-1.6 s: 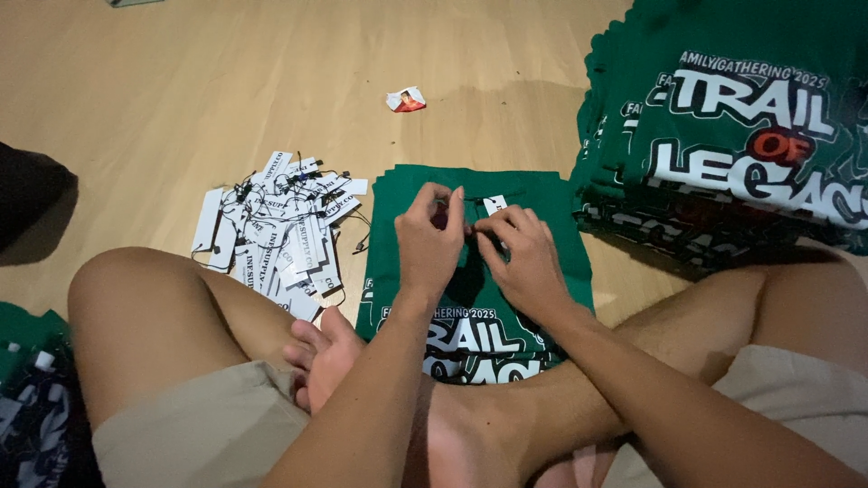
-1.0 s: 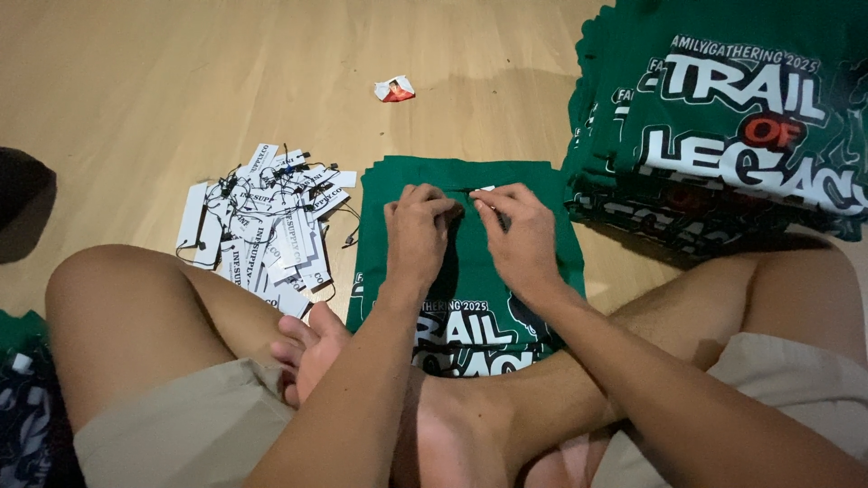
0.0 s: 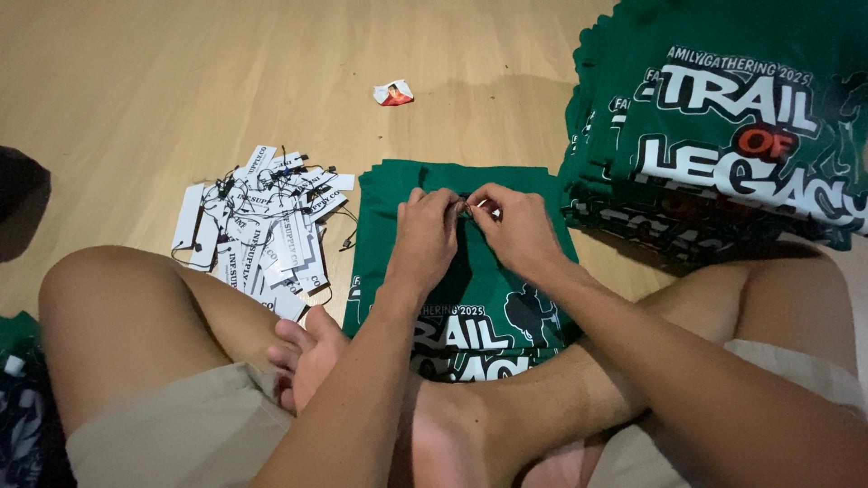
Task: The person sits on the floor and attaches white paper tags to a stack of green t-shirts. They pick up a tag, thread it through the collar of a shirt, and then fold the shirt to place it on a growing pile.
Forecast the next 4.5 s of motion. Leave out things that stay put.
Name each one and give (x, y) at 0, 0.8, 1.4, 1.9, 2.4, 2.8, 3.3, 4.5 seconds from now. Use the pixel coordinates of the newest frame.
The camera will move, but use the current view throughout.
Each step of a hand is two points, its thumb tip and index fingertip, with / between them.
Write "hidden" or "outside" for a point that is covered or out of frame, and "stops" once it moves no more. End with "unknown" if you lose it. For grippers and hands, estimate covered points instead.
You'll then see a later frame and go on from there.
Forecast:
left hand: (456, 209)/(464, 207) (461, 201)/(459, 223) (454, 189)/(460, 208) (454, 190)/(460, 230) (450, 184)/(458, 226) (457, 189)/(454, 235) (454, 185)/(453, 224) (449, 191)/(453, 221)
right hand: (475, 209)/(469, 205) (471, 221)/(472, 227) (459, 246)/(482, 242) (463, 246)/(485, 235) (468, 247)/(479, 232) (464, 239)/(471, 233) (470, 227)/(467, 226) (457, 244)/(473, 247)

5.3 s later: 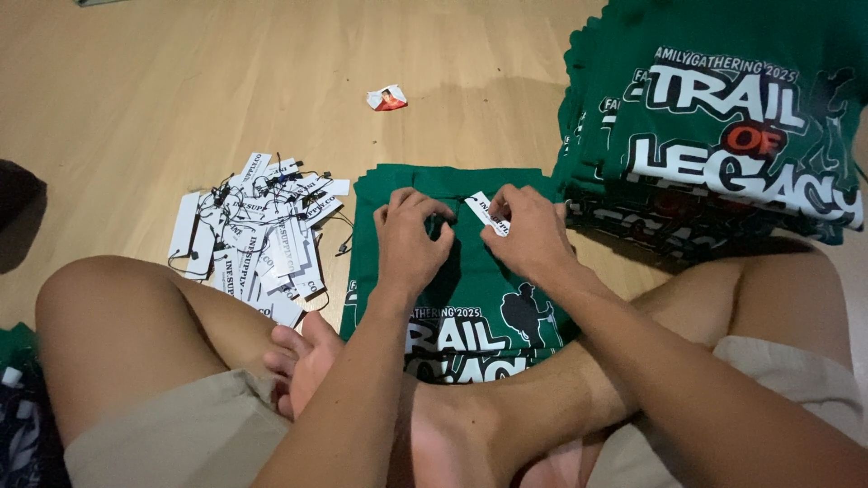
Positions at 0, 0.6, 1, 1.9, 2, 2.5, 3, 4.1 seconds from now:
green printed t-shirt: (460, 281) (460, 281) (460, 281) (460, 281) (460, 281) (462, 264) stops
white paper tag with black string: (487, 214) (455, 228) stops
left hand: (446, 226)/(452, 217) (428, 213)/(437, 209) (439, 213)/(434, 197) (375, 201)/(353, 180) (376, 201)/(358, 178) (368, 179)/(371, 170) (383, 187)/(383, 167) (382, 187)/(380, 181)
right hand: (485, 231)/(492, 214) (463, 223)/(471, 222) (477, 221)/(476, 203) (521, 219)/(525, 204) (516, 212)/(515, 193) (518, 183)/(522, 157) (518, 191)/(517, 163) (510, 174)/(512, 154)

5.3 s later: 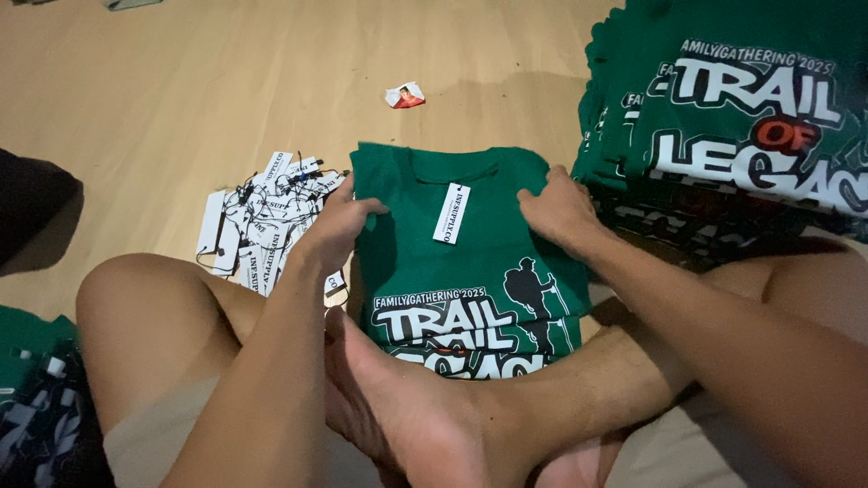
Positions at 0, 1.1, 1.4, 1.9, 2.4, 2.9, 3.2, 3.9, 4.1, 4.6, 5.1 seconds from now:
green printed t-shirt: (464, 244) (468, 237) (469, 236) (287, 213) outside outside outside outside outside outside outside
white paper tag with black string: (452, 213) (454, 206) (454, 206) (245, 175) outside outside outside outside outside outside outside
left hand: (400, 204)/(378, 161) (392, 187)/(383, 167) (384, 194)/(376, 173) (107, 183)/(74, 163) outside outside outside outside outside outside outside
right hand: (522, 194)/(549, 177) (535, 206)/(565, 187) (541, 214)/(559, 185) (344, 131)/(348, 111) outside outside outside outside outside outside outside

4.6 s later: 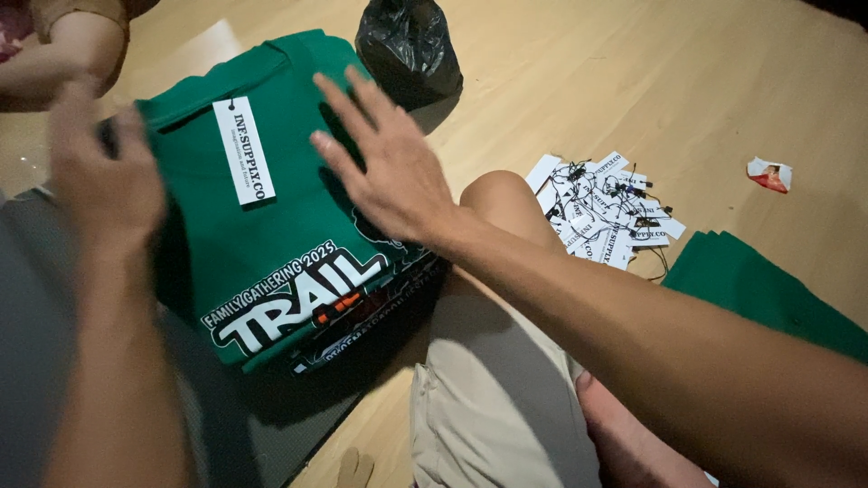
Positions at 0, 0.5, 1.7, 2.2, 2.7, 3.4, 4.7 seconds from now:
white paper tag with black string: hidden hidden hidden hidden (576, 211) (695, 298) (759, 366)
left hand: (124, 107)/(84, 80) (174, 120)/(159, 105) (593, 217)/(598, 199) (561, 238)/(554, 222) (584, 220)/(577, 198) (712, 294)/(697, 266) (761, 327)/(759, 329)
right hand: (318, 141)/(317, 76) (322, 166)/(326, 98) (614, 270)/(617, 264) (624, 312)/(616, 308) (629, 314)/(626, 306) (686, 318)/(688, 300) (764, 364)/(754, 352)

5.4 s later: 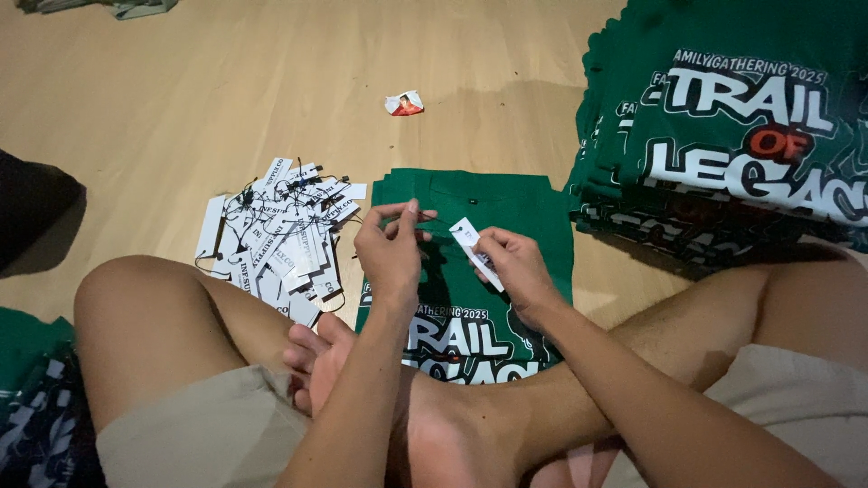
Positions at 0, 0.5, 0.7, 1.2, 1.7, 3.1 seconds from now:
white paper tag with black string: (476, 253) (509, 237) (507, 233) (508, 245) (497, 250) (503, 311)
left hand: (415, 202)/(415, 203) (388, 206)/(387, 213) (390, 209)/(390, 213) (395, 201)/(395, 201) (401, 195)/(400, 194) (470, 222)/(468, 217)
right hand: (475, 246)/(469, 249) (504, 225)/(497, 223) (503, 224)/(494, 220) (506, 248)/(510, 239) (505, 237)/(518, 235) (479, 234)/(476, 224)

